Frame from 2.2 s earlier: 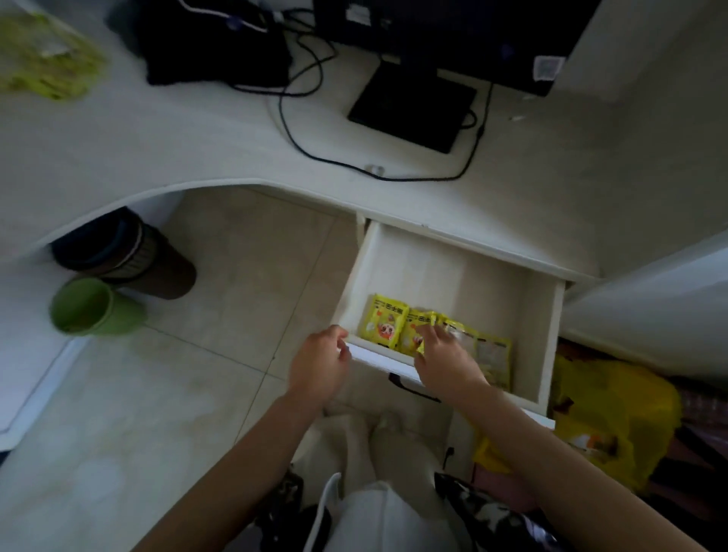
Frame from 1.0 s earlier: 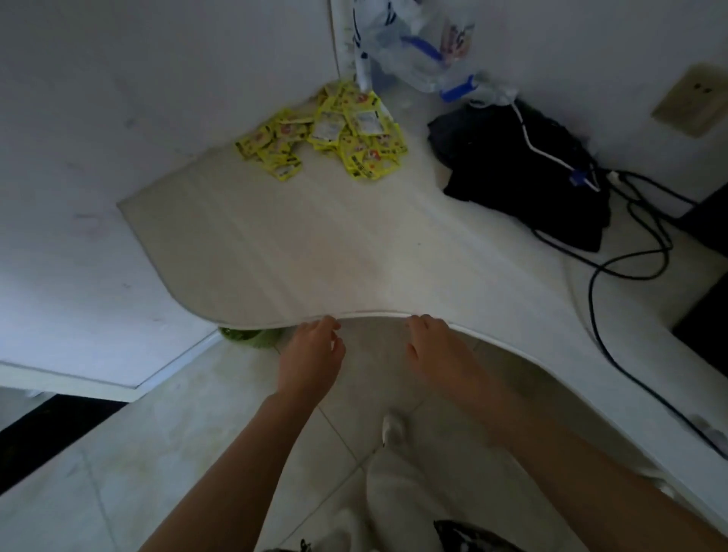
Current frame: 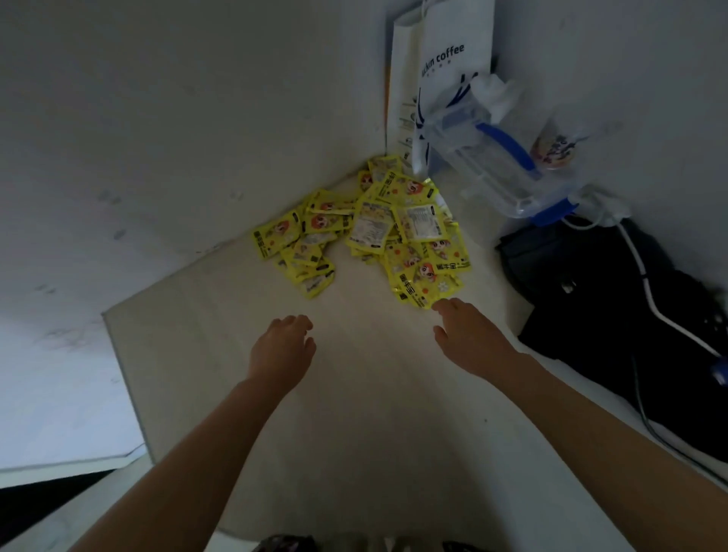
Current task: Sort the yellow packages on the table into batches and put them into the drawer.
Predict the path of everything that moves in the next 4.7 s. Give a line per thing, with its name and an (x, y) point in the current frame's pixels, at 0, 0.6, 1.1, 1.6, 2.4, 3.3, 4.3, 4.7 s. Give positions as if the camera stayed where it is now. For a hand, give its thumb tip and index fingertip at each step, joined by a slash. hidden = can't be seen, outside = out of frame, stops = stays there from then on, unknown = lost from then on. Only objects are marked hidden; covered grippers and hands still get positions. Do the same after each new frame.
bunch of yellow packets: (331, 205) (331, 205) (331, 205) (331, 205) (333, 207) (336, 205) (326, 222) (326, 225)
bunch of yellow packets: (419, 293) (419, 293) (419, 297) (433, 310) (423, 225) (417, 227) (404, 197) (403, 197)
left hand: (309, 334)/(309, 322) (311, 254)/(304, 242) (320, 248)/(314, 229) (317, 272)/(324, 257) (331, 201)/(323, 191) (335, 202)/(329, 192) (334, 218)/(324, 203) (334, 221)/(324, 206)
right hand: (436, 324)/(436, 307) (427, 291)/(413, 259) (428, 306)/(407, 265) (434, 301)/(416, 288) (439, 211)/(423, 204) (416, 228)/(414, 206) (400, 187)/(411, 181) (399, 188)/(410, 177)

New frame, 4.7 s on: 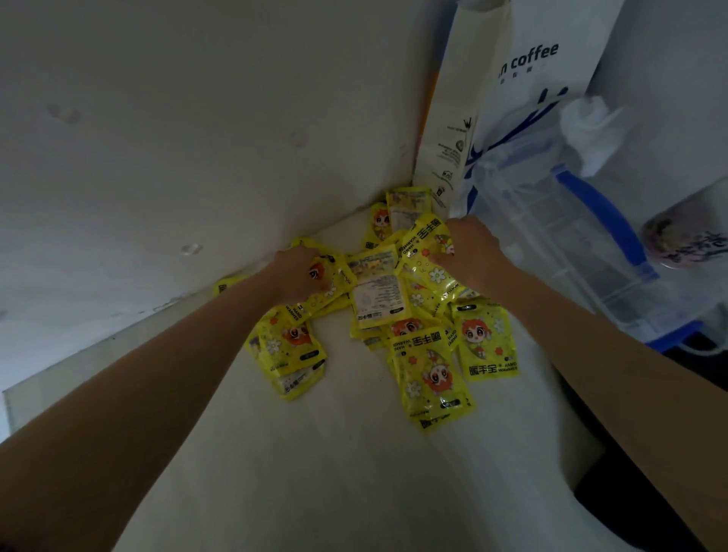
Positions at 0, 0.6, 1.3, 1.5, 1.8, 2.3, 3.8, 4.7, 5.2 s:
bunch of yellow packets: (322, 277) (294, 303) outside outside outside outside outside outside outside
bunch of yellow packets: (430, 259) (462, 299) outside outside outside outside hidden outside outside
left hand: (331, 284)/(321, 254) (307, 303)/(287, 295) outside outside outside outside outside outside outside
right hand: (427, 249)/(443, 229) (458, 292)/(475, 281) outside outside outside outside unknown

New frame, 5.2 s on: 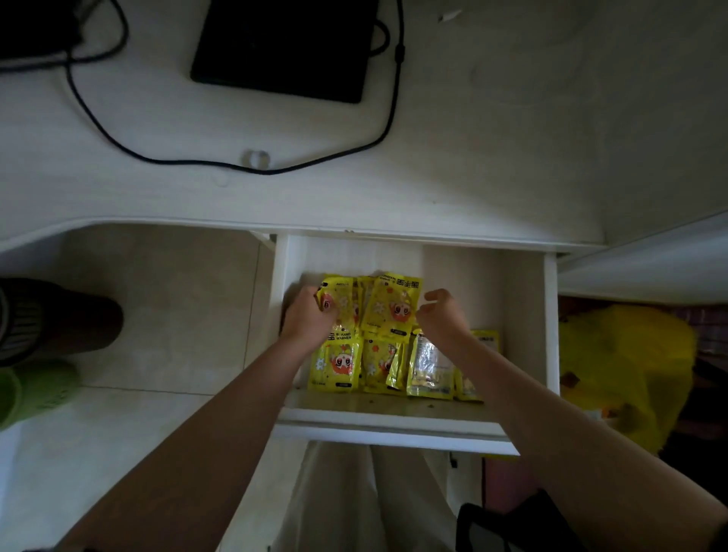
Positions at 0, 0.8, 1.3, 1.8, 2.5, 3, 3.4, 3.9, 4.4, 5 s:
bunch of yellow packets: (340, 303) (323, 312) stops
left hand: (336, 304)/(328, 297) (153, 426)/(157, 401) outside outside outside outside outside outside outside outside
right hand: (424, 311)/(426, 295) (233, 413)/(229, 387) outside outside outside outside outside outside outside outside

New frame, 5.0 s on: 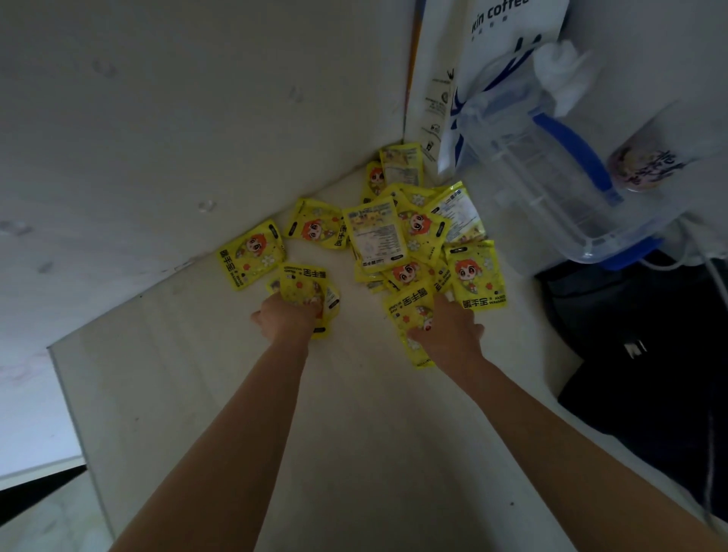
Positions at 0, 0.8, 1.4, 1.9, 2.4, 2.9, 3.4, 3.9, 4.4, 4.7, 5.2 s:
bunch of yellow packets: (305, 296) (296, 291) (298, 276) (319, 328) (364, 411) (431, 539) outside outside outside outside outside
bunch of yellow packets: (419, 319) (469, 285) (473, 277) (487, 316) (496, 460) outside outside outside outside outside outside
left hand: (316, 298)/(291, 300) (310, 297)/(288, 284) (313, 280)/(294, 266) (337, 334)/(323, 324) (378, 430)/(370, 412) outside outside outside outside outside outside
right hand: (408, 329)/(432, 309) (450, 295)/(470, 287) (452, 281)/(477, 272) (471, 319)/(488, 309) (483, 468)/(499, 451) outside outside outside outside outside outside

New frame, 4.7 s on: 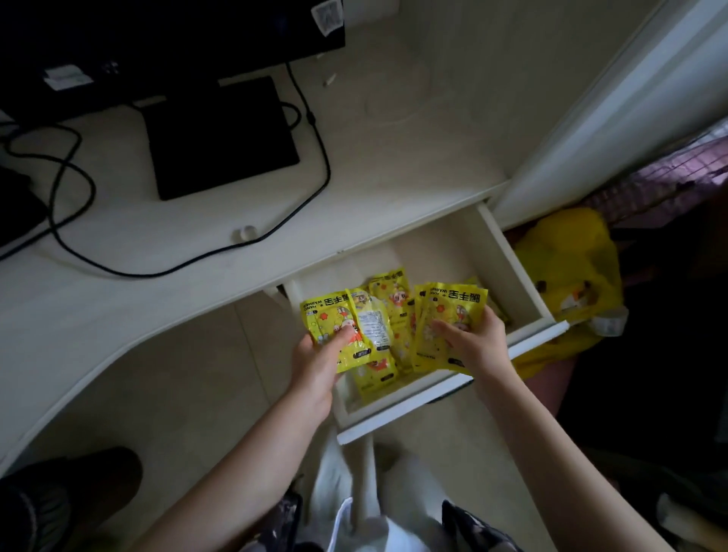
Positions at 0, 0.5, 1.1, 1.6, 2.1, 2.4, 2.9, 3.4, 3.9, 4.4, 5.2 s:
bunch of yellow packets: (347, 328) (382, 308) (407, 297) (392, 298) (385, 298) (385, 298) (385, 298) hidden hidden hidden hidden
bunch of yellow packets: (448, 327) (462, 285) (452, 285) (450, 283) (435, 273) (435, 273) (435, 273) hidden hidden hidden hidden
left hand: (355, 329)/(346, 324) (393, 292)/(359, 310) (409, 290)/(387, 294) (398, 318)/(389, 313) (356, 379)/(347, 370) (301, 471)/(290, 458) outside outside outside outside outside
right hand: (431, 323)/(447, 308) (451, 277)/(460, 266) (448, 282)/(452, 273) (473, 290)/(478, 279) (418, 325)/(402, 306) (340, 414)/(325, 397) outside/(159, 547) outside outside outside outside

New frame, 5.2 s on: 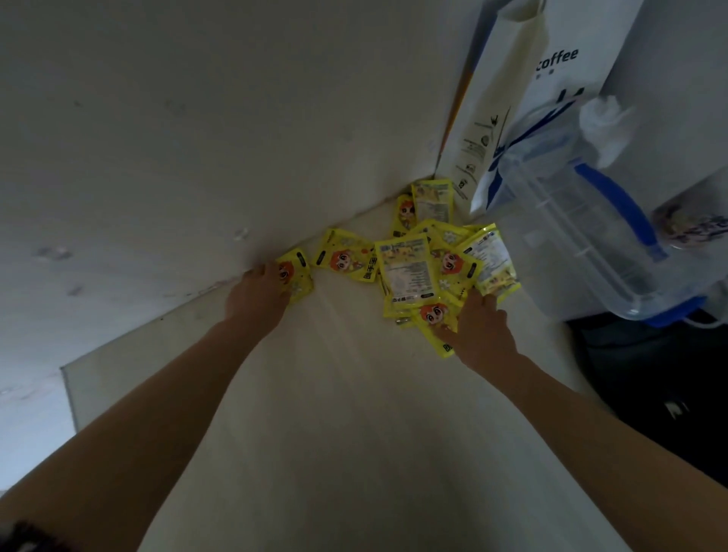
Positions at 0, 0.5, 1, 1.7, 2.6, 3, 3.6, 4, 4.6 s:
bunch of yellow packets: (289, 277) (306, 314) (332, 291) (350, 260) (342, 288) (345, 290) (370, 281) (369, 299) (384, 423)
bunch of yellow packets: (455, 267) (455, 267) (455, 267) (453, 274) (463, 296) (482, 298) (429, 268) (429, 287) (486, 406)
left hand: (288, 289)/(273, 274) (311, 334)/(291, 292) (330, 311)/(314, 304) (341, 286)/(343, 240) (347, 307)/(331, 279) (367, 293)/(356, 282) (391, 270)/(381, 271) (388, 288)/(378, 289) (406, 411)/(403, 409)
right hand: (431, 327)/(473, 298) (444, 358)/(487, 327) (474, 341)/(494, 344) (456, 282)/(477, 258) (453, 309)/(480, 292) (483, 310)/(497, 297) (421, 275)/(429, 267) (420, 299)/(437, 284) (474, 418)/(490, 398)

